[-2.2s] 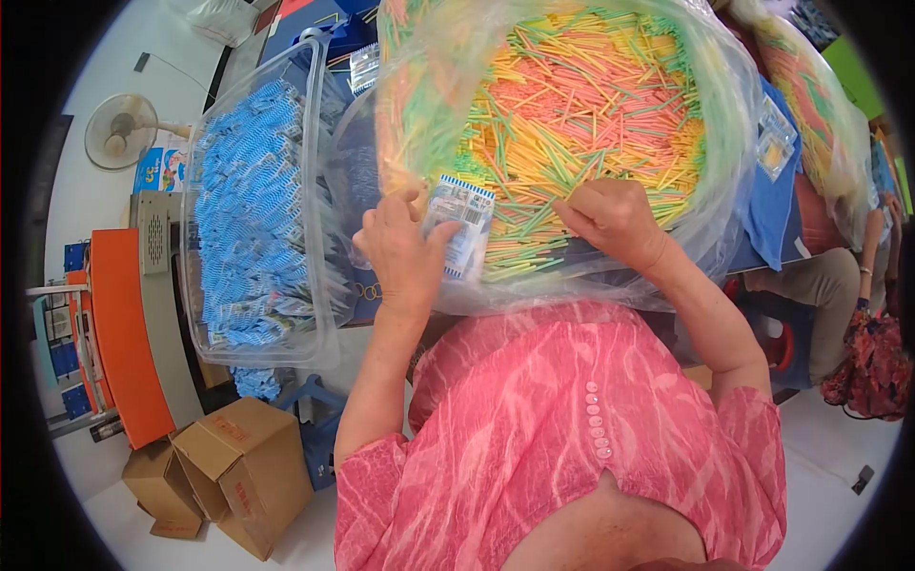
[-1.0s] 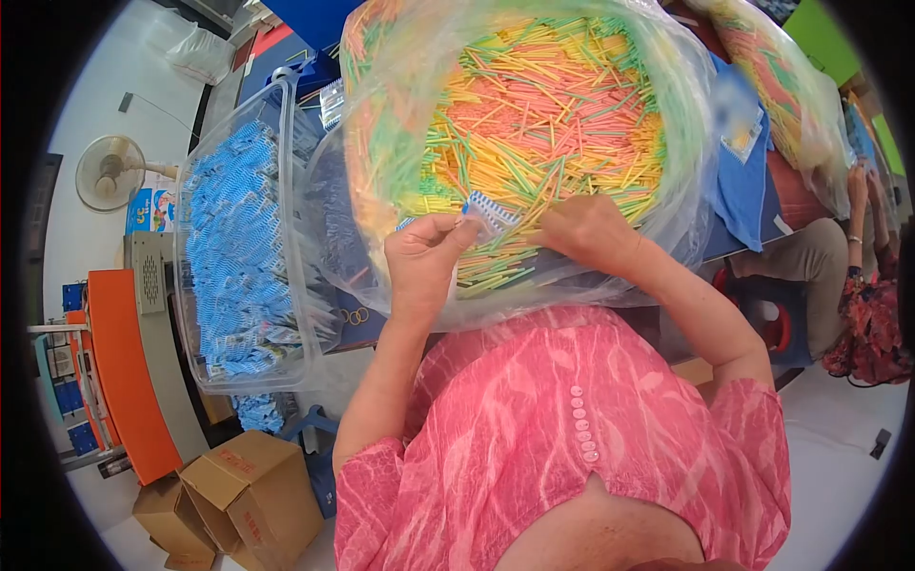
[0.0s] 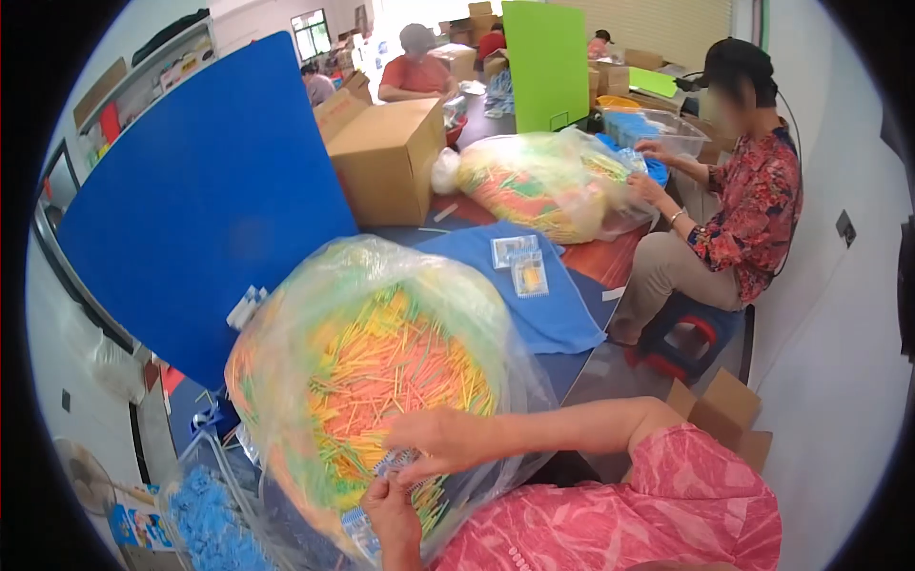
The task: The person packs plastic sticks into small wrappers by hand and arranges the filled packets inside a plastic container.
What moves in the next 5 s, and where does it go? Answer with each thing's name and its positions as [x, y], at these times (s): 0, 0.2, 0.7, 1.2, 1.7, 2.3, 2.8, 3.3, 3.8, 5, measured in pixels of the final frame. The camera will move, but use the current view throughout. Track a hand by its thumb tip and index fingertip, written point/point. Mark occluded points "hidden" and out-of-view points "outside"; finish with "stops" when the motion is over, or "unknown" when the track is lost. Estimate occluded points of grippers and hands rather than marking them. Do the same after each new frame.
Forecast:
blue-and-white printed wrapper: [396, 465] [439, 446] [527, 279] stops
bunch of yellow plastic sticks: hidden hidden hidden hidden hidden [372, 396] [382, 434] [388, 438] [381, 442] [417, 476]
left hand: [401, 468]/[410, 467] [420, 463]/[427, 462] [427, 456]/[426, 446] [419, 446]/[420, 438] [395, 439]/[397, 431] [397, 394]/[397, 396] [376, 414]/[387, 405] [410, 429]/[416, 423] [389, 427]/[407, 426] [376, 521]/[339, 516]
right hand: [403, 473]/[394, 445] [448, 442]/[436, 430] [523, 262]/[522, 250] [380, 317]/[381, 318] [373, 322]/[371, 322] [378, 399]/[394, 389] [411, 460]/[350, 422] [397, 434]/[388, 426] [404, 407]/[408, 409] [407, 472]/[420, 466]

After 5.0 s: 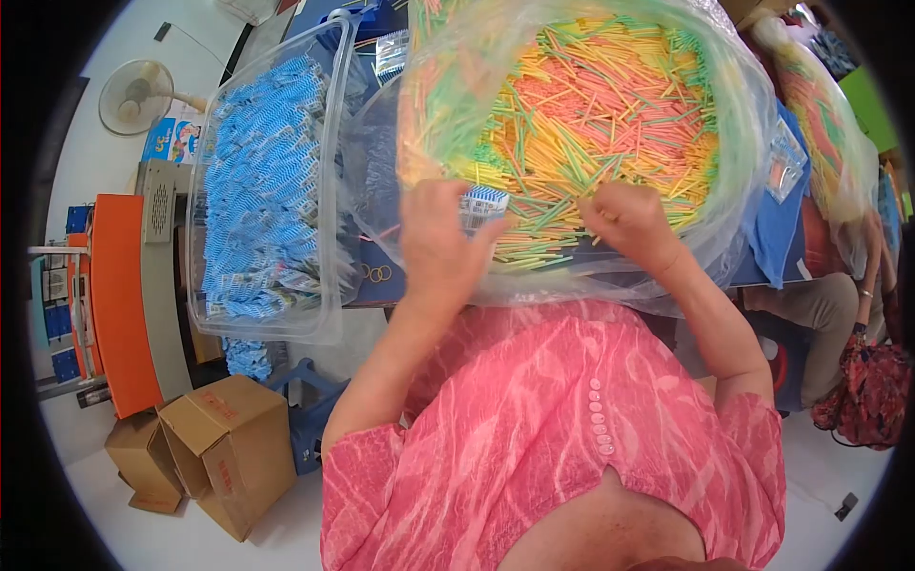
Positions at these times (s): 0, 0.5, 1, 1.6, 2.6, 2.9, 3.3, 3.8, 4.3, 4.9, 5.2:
blue-and-white printed wrapper: [480, 211] [448, 224] [462, 229] [548, 204] [583, 228] [589, 215] [605, 207] [614, 214] stops
bunch of yellow plastic sticks: [592, 214] [590, 222] [601, 227] [615, 232] [632, 212] [637, 196] [644, 178] [652, 182] [647, 192] hidden hidden
left hand: [496, 221]/[465, 183] [447, 227]/[416, 203] [428, 222]/[425, 213] [538, 200]/[550, 197] [579, 235]/[581, 235] [589, 213]/[596, 208] [598, 204]/[608, 205] [604, 211]/[613, 213] [604, 218]/[612, 217] [606, 211]/[612, 212] [605, 194]/[615, 201]
right hand: [587, 200]/[606, 208] [586, 215]/[609, 224] [584, 231]/[601, 234] [598, 213]/[619, 212] [591, 166]/[626, 168] [592, 169]/[612, 152] [615, 152]/[619, 106] [631, 125]/[633, 89] [624, 135]/[625, 109] [635, 127]/[658, 78] [623, 161]/[629, 122]

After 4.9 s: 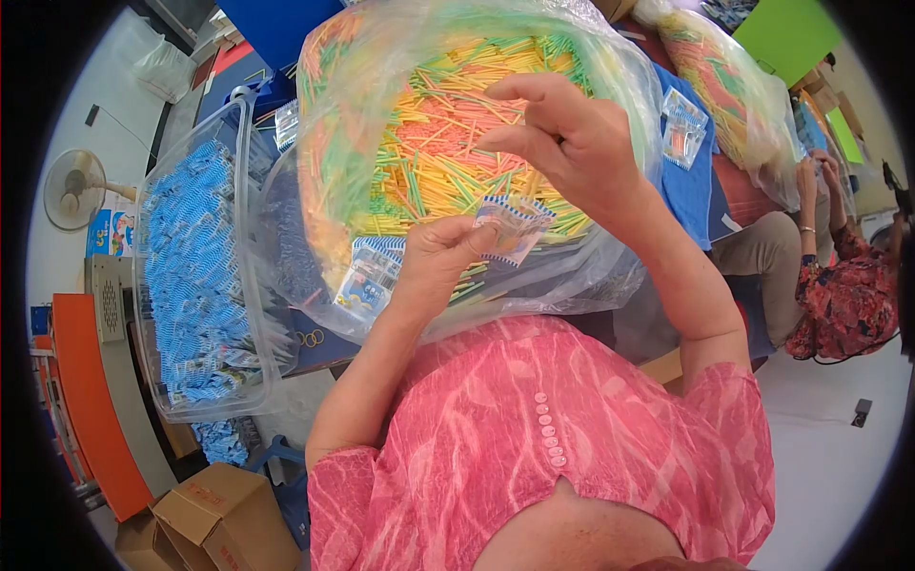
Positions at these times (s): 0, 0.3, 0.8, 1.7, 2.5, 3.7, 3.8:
blue-and-white printed wrapper: [512, 228] [507, 230] [519, 191] [688, 149] stops
bunch of yellow plastic sticks: hidden hidden hidden hidden hidden [524, 111] [514, 135]
left hand: [491, 231]/[500, 231] [485, 216]/[499, 219] [517, 196]/[524, 200] [538, 213]/[542, 204] [375, 287]/[344, 247] [360, 269]/[348, 264] [357, 269]/[345, 265]
right hand: [482, 149]/[489, 96] [482, 183]/[476, 145] [555, 211]/[554, 147] [557, 89]/[554, 81] [525, 63]/[516, 56] [521, 115]/[522, 116] [515, 140]/[522, 141]

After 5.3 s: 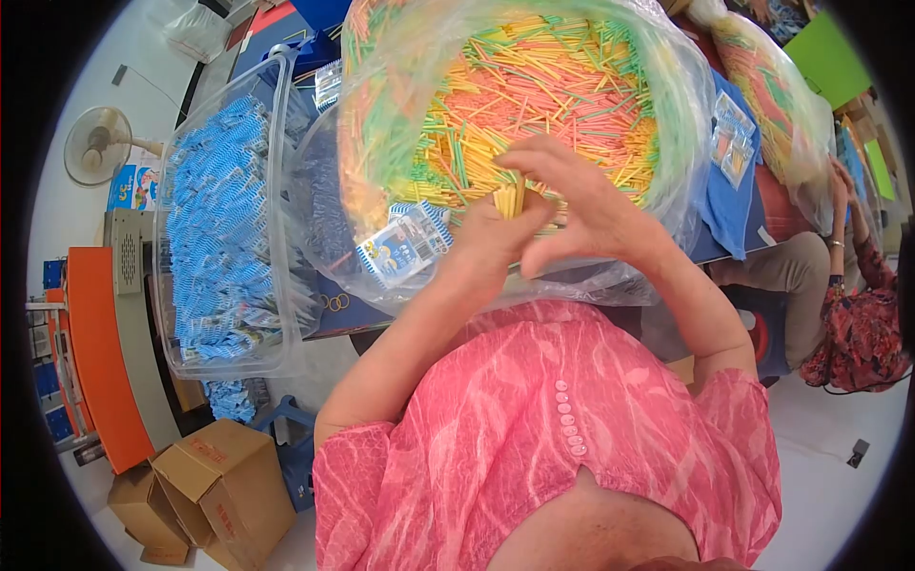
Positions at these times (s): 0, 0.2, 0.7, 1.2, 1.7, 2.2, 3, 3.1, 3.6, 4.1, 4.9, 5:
blue-and-white printed wrapper: [399, 250] [399, 250] [409, 241] [412, 244] [486, 210] [518, 210] [543, 191] [554, 190] [733, 163] stops
bunch of yellow plastic sticks: [509, 201] [538, 214] [544, 222] [520, 250] [551, 219] [567, 202] [547, 204] hidden hidden hidden hidden hidden
bunch of green and yellow plastic sticks: hidden hidden hidden hidden hidden hidden hidden hidden hidden hidden [564, 66] [546, 113]
left hand: [544, 216]/[545, 204] [572, 241]/[559, 208] [403, 251]/[384, 224] [388, 231]/[381, 221] [474, 207]/[483, 206] [506, 220]/[513, 208] [532, 194]/[545, 193] [543, 206]/[540, 203] [554, 202]/[555, 186] [530, 193]/[534, 178] [544, 138]/[518, 101] [564, 141]/[545, 113]
right hand: [518, 246]/[511, 163] [499, 229]/[524, 212] [523, 197]/[545, 204] [492, 232]/[519, 224] [536, 214]/[564, 211] [536, 155]/[566, 173] [573, 174]/[573, 144] [581, 190]/[587, 154] [746, 146]/[754, 132] [584, 21]/[575, 18] [560, 76]/[558, 80] [545, 125]/[542, 128]

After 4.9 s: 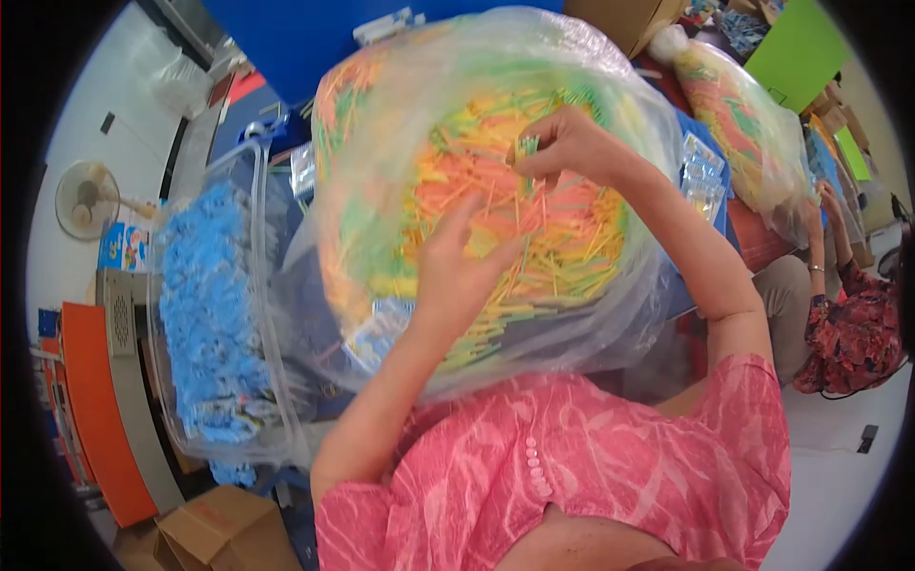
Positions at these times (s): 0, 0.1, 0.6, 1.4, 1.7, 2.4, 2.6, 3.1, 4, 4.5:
blue-and-white printed wrapper: [375, 338] [375, 338] [375, 338] [375, 338] [375, 338] [375, 338] [375, 338] [397, 337] [391, 336] [389, 343]
bunch of green and yellow plastic sticks: [526, 154] [510, 209] [494, 283] [488, 286] [465, 279] [499, 306] [512, 317] [521, 314] [510, 323] [508, 325]
left hand: [509, 236]/[483, 199] [530, 236]/[510, 205] [511, 262]/[522, 251] [503, 264]/[532, 253] [476, 258]/[502, 254] [533, 318]/[522, 298] [543, 353]/[529, 310] [389, 346]/[365, 323] [389, 340]/[365, 321] [365, 333]/[358, 325]
right hand: [522, 167]/[521, 169] [510, 224]/[507, 226] [509, 331]/[464, 241] [518, 293]/[517, 293] [544, 263]/[545, 260] [493, 332]/[500, 299] [476, 314]/[498, 313] [508, 301]/[526, 305] [492, 309]/[512, 310] [489, 307]/[510, 309]

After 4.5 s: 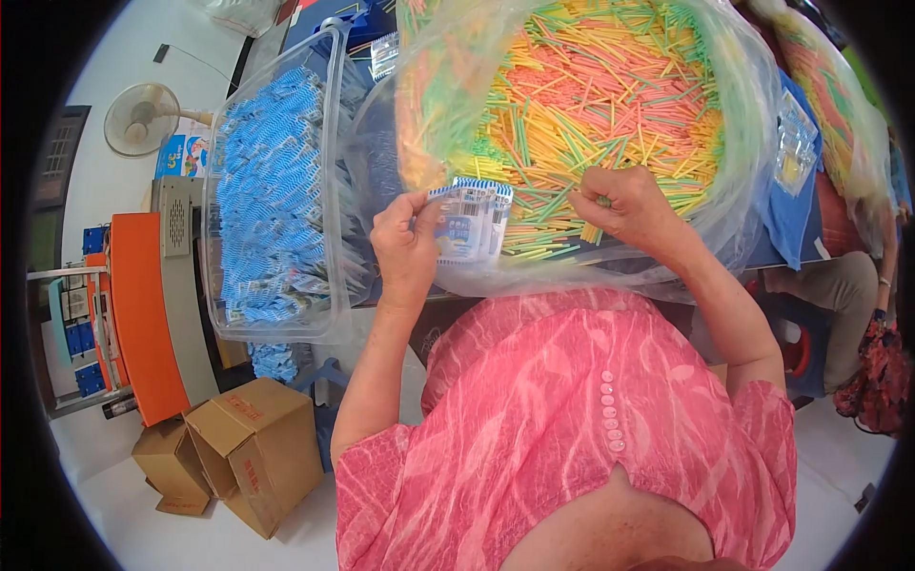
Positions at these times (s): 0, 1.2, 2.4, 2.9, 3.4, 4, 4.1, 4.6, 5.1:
blue-and-white printed wrapper: [462, 226] [552, 192] [753, 175] [801, 162] [801, 162] [801, 162] [801, 162] hidden hidden
large clear bag of colored sticks: [589, 111] [589, 111] [589, 111] [589, 111] [592, 98] [602, 92] stops
left hand: [437, 210]/[430, 201] [538, 198]/[544, 189] [634, 209]/[637, 191] [635, 197]/[638, 184] [602, 181]/[610, 169] [612, 186]/[620, 174] [616, 188]/[624, 177] [625, 201]/[630, 190] [625, 207]/[631, 197]
right hand: [578, 197]/[599, 203] [599, 219]/[620, 223] [778, 180]/[774, 162] [761, 99]/[764, 91] [738, 60]/[707, 29] [761, 84]/[763, 83] [757, 92]/[767, 89] [744, 85]/[754, 81] [745, 86]/[753, 79]

